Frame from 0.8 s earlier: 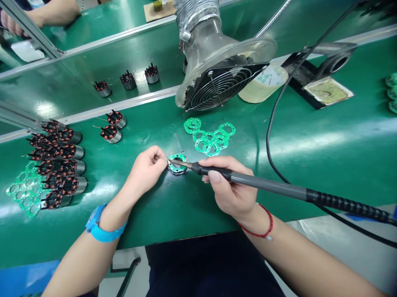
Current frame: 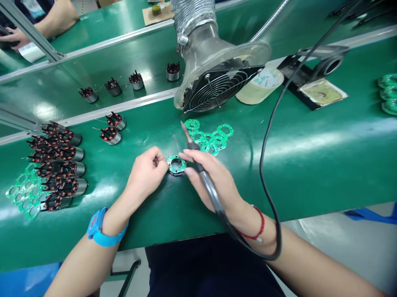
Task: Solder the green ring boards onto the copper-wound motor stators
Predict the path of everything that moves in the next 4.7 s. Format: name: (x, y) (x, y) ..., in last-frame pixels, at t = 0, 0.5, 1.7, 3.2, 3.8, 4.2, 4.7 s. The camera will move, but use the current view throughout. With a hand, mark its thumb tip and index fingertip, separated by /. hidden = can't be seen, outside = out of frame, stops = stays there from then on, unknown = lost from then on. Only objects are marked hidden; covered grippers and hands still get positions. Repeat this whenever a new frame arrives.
soldering iron: (203, 175) (217, 178) hidden (356, 147) (352, 153) (336, 147) (308, 168)
copper-wound stator: (89, 95) (89, 95) (124, 87) (92, 140) stops
copper-wound stator: (113, 87) (113, 87) (117, 74) (97, 125) stops
left hand: (162, 163)/(161, 167) (128, 134)/(123, 128) (122, 87)/(118, 55) unknown
right hand: (186, 171)/(182, 152) (197, 171)/(192, 152) unknown

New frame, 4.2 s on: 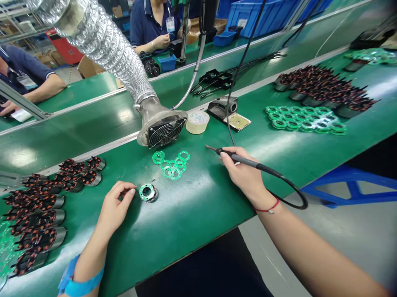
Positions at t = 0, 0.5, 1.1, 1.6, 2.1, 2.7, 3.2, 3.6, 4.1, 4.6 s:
soldering iron: (244, 161) (218, 180) (186, 195) (184, 193) (183, 192) (166, 194) (160, 196) (215, 186) (246, 161) (214, 182)
left hand: (133, 189)/(135, 190) (135, 192)/(136, 193) (138, 194)/(138, 198) (137, 196)/(136, 200) (137, 195)/(135, 199) (137, 195)/(135, 199) (139, 194)/(138, 195) (139, 203)/(138, 210) (138, 193)/(137, 195) (143, 195)/(141, 195)
right hand: (222, 154)/(222, 151) (199, 178)/(197, 174) (168, 197)/(165, 191) (167, 194)/(164, 189) (164, 195)/(161, 190) (153, 196)/(145, 181) (151, 201)/(144, 185) (196, 179)/(191, 166) (227, 154)/(227, 152) (196, 179)/(194, 173)

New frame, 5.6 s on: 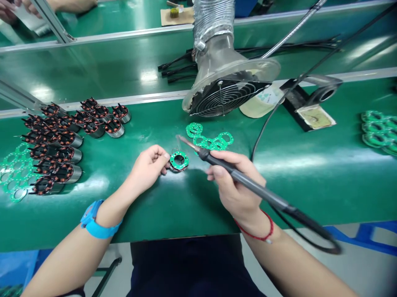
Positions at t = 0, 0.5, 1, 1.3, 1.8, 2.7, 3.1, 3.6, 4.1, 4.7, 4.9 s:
soldering iron: (242, 177) (246, 175) (246, 175) (246, 176) (208, 174) (239, 185) (241, 188) (245, 189) (207, 170) (203, 172) (203, 174)
left hand: (169, 155)/(167, 161) (169, 156)/(165, 162) (168, 156)/(165, 162) (168, 157)/(165, 162) (169, 156)/(166, 161) (165, 160)/(166, 162) (165, 160)/(165, 162) (165, 159)/(164, 162) (173, 169)/(169, 149) (181, 169)/(174, 151) (182, 168)/(180, 153)
right hand: (211, 168)/(210, 154) (214, 165)/(210, 161) (214, 165)/(211, 161) (218, 166)/(218, 151) (191, 169)/(189, 149) (212, 176)/(204, 166) (213, 178)/(206, 168) (216, 178)/(210, 165) (187, 166)/(190, 144) (188, 164)/(188, 150) (188, 165)/(187, 152)

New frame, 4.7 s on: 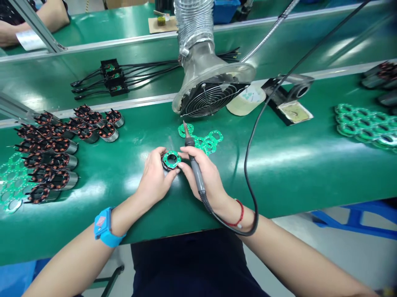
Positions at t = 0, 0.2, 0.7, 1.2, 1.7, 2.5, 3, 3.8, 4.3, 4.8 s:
soldering iron: (195, 169) (195, 171) (191, 168) (190, 170) (246, 181) (235, 184) (188, 186) (201, 156) (242, 186) (251, 187)
copper-wound stator with green ring board: (171, 161) (172, 160) (172, 158) (167, 156) (141, 111) stops
copper-wound stator: (109, 133) (109, 133) (109, 133) (109, 133) (105, 130) (158, 167) (165, 166) (160, 163) (172, 168) (172, 165)
left hand: (176, 169)/(168, 152) (177, 167)/(173, 153) (171, 170)/(166, 150) (173, 167)/(172, 150) (124, 134)/(104, 121) (145, 182)/(144, 166) (164, 175)/(169, 155) (163, 171)/(168, 154) (177, 177)/(180, 157) (178, 174)/(180, 154)
right hand: (181, 163)/(180, 150) (181, 164)/(179, 151) (177, 162)/(178, 146) (182, 162)/(179, 146) (231, 167)/(234, 146) (224, 174)/(219, 161) (180, 183)/(176, 170) (199, 158)/(190, 148) (216, 174)/(212, 160) (224, 179)/(219, 175)

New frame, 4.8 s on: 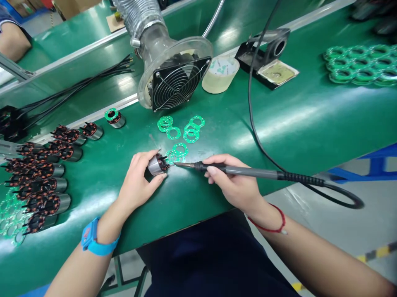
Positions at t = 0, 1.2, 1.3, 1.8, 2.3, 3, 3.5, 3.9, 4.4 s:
soldering iron: (234, 170) (237, 169) (237, 169) (224, 181) (211, 167) (179, 190) (177, 185) (196, 179) (183, 175)
copper-wound stator: (157, 165) (158, 162) (158, 162) (159, 165) (160, 174) (155, 181) (164, 184) (169, 181) (167, 174)
green ring board: (172, 158) (172, 158) (172, 158) (172, 158) (173, 158) hidden hidden (180, 178) (172, 171)
left hand: (163, 173)/(160, 152) (164, 169)/(160, 151) (165, 170)/(161, 151) (164, 170)/(160, 153) (166, 183)/(156, 160) (155, 192)/(161, 171) (161, 193)/(155, 184) (163, 198)/(164, 205) (168, 182)/(169, 167)
right hand: (207, 167)/(203, 164) (207, 165)/(204, 161) (208, 166)/(205, 160) (200, 169)/(192, 156) (182, 161)/(189, 144) (163, 189)/(151, 174) (164, 194)/(160, 167) (178, 187)/(177, 160) (173, 179)/(165, 159)

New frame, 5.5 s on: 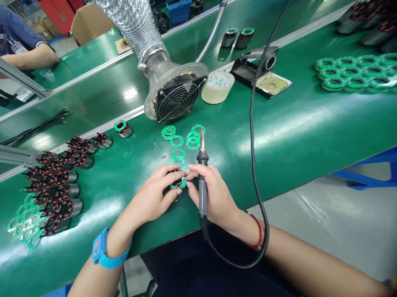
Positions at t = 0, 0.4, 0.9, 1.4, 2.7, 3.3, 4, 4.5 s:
soldering iron: (202, 181) (204, 181) (183, 179) (177, 174) (221, 185) (183, 182) (183, 195) (210, 181)
copper-wound stator: (178, 181) (180, 178) (173, 180) (167, 181) (169, 179) (168, 178) (168, 183) (170, 179)
green ring board: (179, 179) (180, 176) (174, 175) (169, 176) (171, 177) (171, 175) (171, 180) (172, 176)
left hand: (180, 189)/(189, 175) (183, 184)/(185, 170) (173, 191)/(166, 162) (160, 180)/(158, 177) (156, 176)/(156, 181) (160, 176)/(157, 172) (162, 177)/(163, 179) (157, 178)/(158, 180)
right hand: (192, 181)/(188, 167) (190, 181)/(187, 169) (179, 185)/(164, 170) (162, 187)/(162, 164) (195, 183)/(185, 179) (171, 183)/(162, 165) (171, 189)/(158, 176) (188, 176)/(182, 162)

